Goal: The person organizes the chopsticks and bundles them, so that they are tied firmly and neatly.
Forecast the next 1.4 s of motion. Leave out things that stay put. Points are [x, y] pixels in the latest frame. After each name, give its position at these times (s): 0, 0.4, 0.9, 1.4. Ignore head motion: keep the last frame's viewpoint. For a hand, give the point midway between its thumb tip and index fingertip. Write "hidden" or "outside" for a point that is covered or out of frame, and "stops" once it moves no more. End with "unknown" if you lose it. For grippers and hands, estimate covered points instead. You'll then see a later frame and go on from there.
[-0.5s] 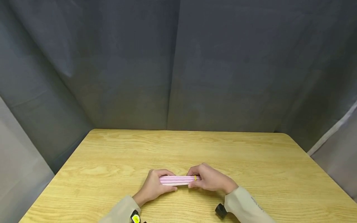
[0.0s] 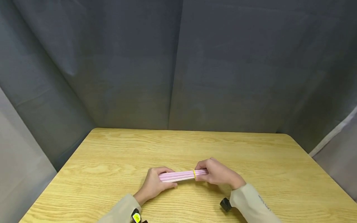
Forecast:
right hand: [200, 176] [198, 176] [195, 177] [193, 178]

